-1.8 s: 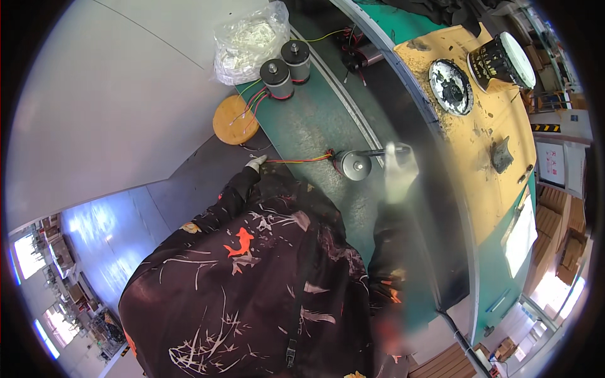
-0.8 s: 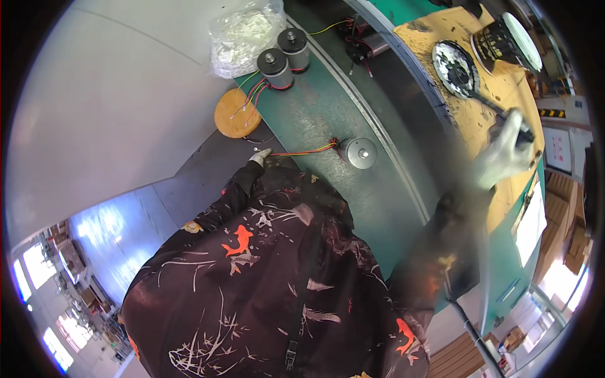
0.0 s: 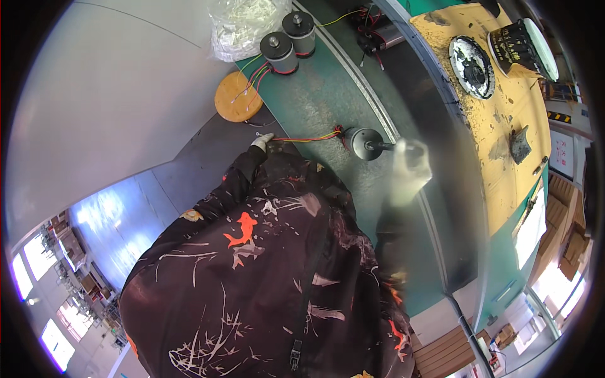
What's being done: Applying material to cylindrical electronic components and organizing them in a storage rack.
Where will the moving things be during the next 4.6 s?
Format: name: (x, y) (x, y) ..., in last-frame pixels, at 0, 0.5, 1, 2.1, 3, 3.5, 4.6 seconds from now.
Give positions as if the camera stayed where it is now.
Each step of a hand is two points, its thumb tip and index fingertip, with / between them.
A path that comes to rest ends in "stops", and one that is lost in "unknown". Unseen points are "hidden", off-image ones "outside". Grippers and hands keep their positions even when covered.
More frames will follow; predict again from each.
black-handled brush: (388, 146) (378, 153) (376, 157) (377, 160) (509, 156) (512, 168) (514, 174)
cylindrical motor with wires: (364, 143) (364, 143) (364, 143) (364, 143) (371, 145) (345, 61) (330, 54)
cylindrical motor with wires: (384, 38) (384, 38) (384, 38) (384, 38) (384, 38) (384, 38) (406, 99)
left hand: (270, 133)/(274, 134) (270, 133)/(275, 135) (270, 134)/(275, 136) (270, 135)/(273, 136) (365, 157)/(374, 125) (347, 71)/(341, 42) (385, 116)/(384, 113)
right hand: (401, 140)/(405, 143) (384, 151)/(388, 153) (383, 152)/(387, 154) (391, 163)/(391, 163) (529, 174)/(523, 169) (528, 186)/(522, 176) (526, 189)/(522, 177)

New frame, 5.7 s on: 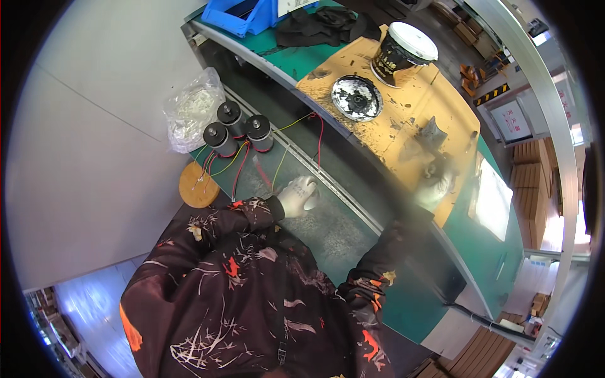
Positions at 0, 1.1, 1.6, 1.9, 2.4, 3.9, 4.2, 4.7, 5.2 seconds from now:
black-handled brush: (432, 155) (379, 92) (376, 92) (378, 92) (381, 95) (383, 92) (378, 92) (388, 92) (387, 91)
left hand: (308, 206)/(312, 186) (231, 226)/(226, 229) stops
right hand: (454, 162)/(446, 157) (384, 81)/(391, 89) (380, 81)/(387, 87) (382, 81)/(390, 88) (381, 80)/(391, 87) (387, 78)/(394, 85) (381, 80)/(388, 87) (392, 78)/(398, 84) (389, 77)/(397, 84)

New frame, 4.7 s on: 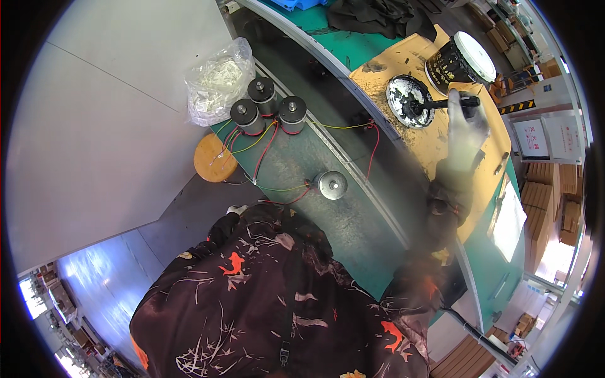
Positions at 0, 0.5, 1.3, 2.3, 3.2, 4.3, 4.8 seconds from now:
black-handled brush: (444, 103) (444, 102) (362, 176) (344, 194) (439, 202) (460, 168) (469, 169)
cylindrical motor with wires: (330, 184) (330, 184) (330, 184) (330, 184) (330, 184) (278, 139) (278, 137)
left hand: (246, 205)/(243, 209) (247, 205)/(243, 210) (247, 205)/(243, 210) (246, 207)/(243, 211) (266, 192)/(258, 185) (280, 149)/(263, 123) (380, 185)/(382, 166)
right hand: (452, 91)/(455, 97) (450, 90)/(454, 97) (370, 168)/(372, 172) (348, 190)/(351, 193) (441, 194)/(439, 194) (481, 178)/(474, 170) (487, 181)/(480, 173)

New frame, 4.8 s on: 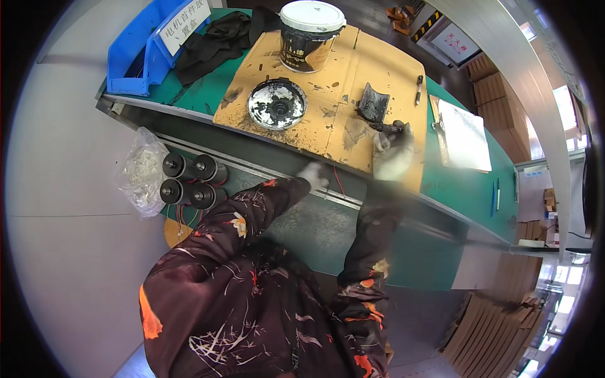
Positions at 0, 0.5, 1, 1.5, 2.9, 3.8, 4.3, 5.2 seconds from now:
black-handled brush: (384, 128) (401, 137) (395, 138) (386, 138) (308, 177) (310, 178) (310, 177) (374, 131)
left hand: (327, 182)/(320, 165) (322, 159)/(323, 148) (292, 213)/(286, 194) (299, 202)/(294, 185) (231, 276)/(229, 277) (231, 276)/(230, 277) (231, 276)/(230, 277) (302, 204)/(288, 176)
right hand: (410, 128)/(397, 124) (421, 137)/(410, 133) (420, 132)/(408, 127) (418, 131)/(406, 126) (311, 165)/(318, 167) (314, 166)/(319, 169) (313, 168)/(318, 170) (396, 123)/(388, 124)

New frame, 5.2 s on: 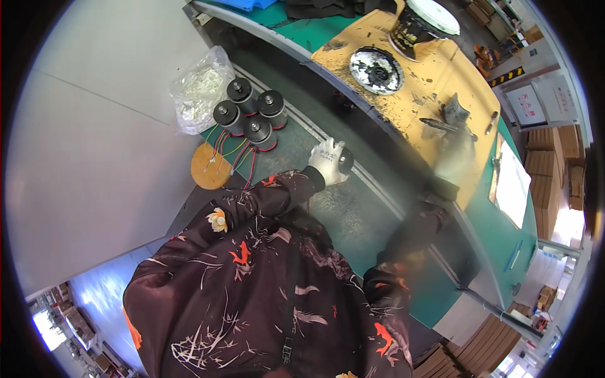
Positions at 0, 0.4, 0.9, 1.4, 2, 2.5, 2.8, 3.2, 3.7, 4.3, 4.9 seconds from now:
black-handled brush: (444, 127) (439, 124) (447, 133) (466, 149) (453, 130) (445, 131) (426, 82) (402, 66) (364, 149) (358, 161) (452, 134)
cylindrical motor with wires: (342, 162) (312, 137) hidden hidden (300, 127) stops
cylindrical motor with wires: (344, 101) hidden hidden hidden (335, 178) (329, 178) stops
left hand: (346, 174)/(343, 142) (316, 147)/(309, 118) (346, 125)/(344, 114) (355, 139)/(353, 135) (347, 180)/(341, 157) (336, 189)/(342, 161) (321, 185)/(327, 158) (273, 197)/(269, 195) (264, 199)/(258, 198) (263, 202)/(258, 201) (270, 204)/(264, 199)
right hand: (466, 127)/(458, 125) (461, 124)/(456, 121) (467, 134)/(461, 128) (470, 130)/(460, 124) (473, 135)/(464, 129) (469, 134)/(459, 128) (438, 74)/(437, 75) (407, 56)/(411, 62) (371, 137)/(376, 139) (363, 153)/(367, 158) (455, 149)/(460, 140)

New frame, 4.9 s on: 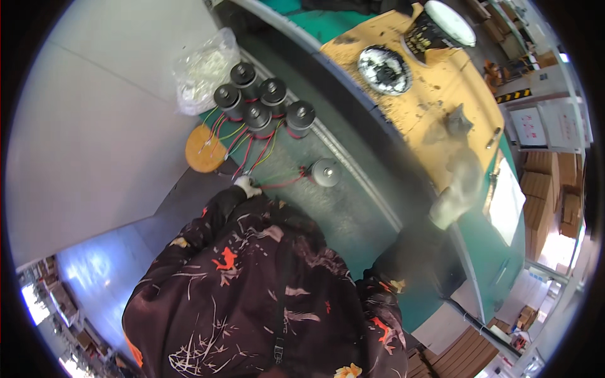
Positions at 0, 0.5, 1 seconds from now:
black-handled brush: (454, 144) (445, 131) (445, 131)
cylindrical motor with wires: (324, 172) (324, 172) (313, 181)
left hand: (260, 193)/(254, 187) (308, 191)/(305, 176) (298, 109)/(312, 116)
right hand: (455, 159)/(462, 151) (374, 175)/(372, 173) (337, 183)/(328, 172)

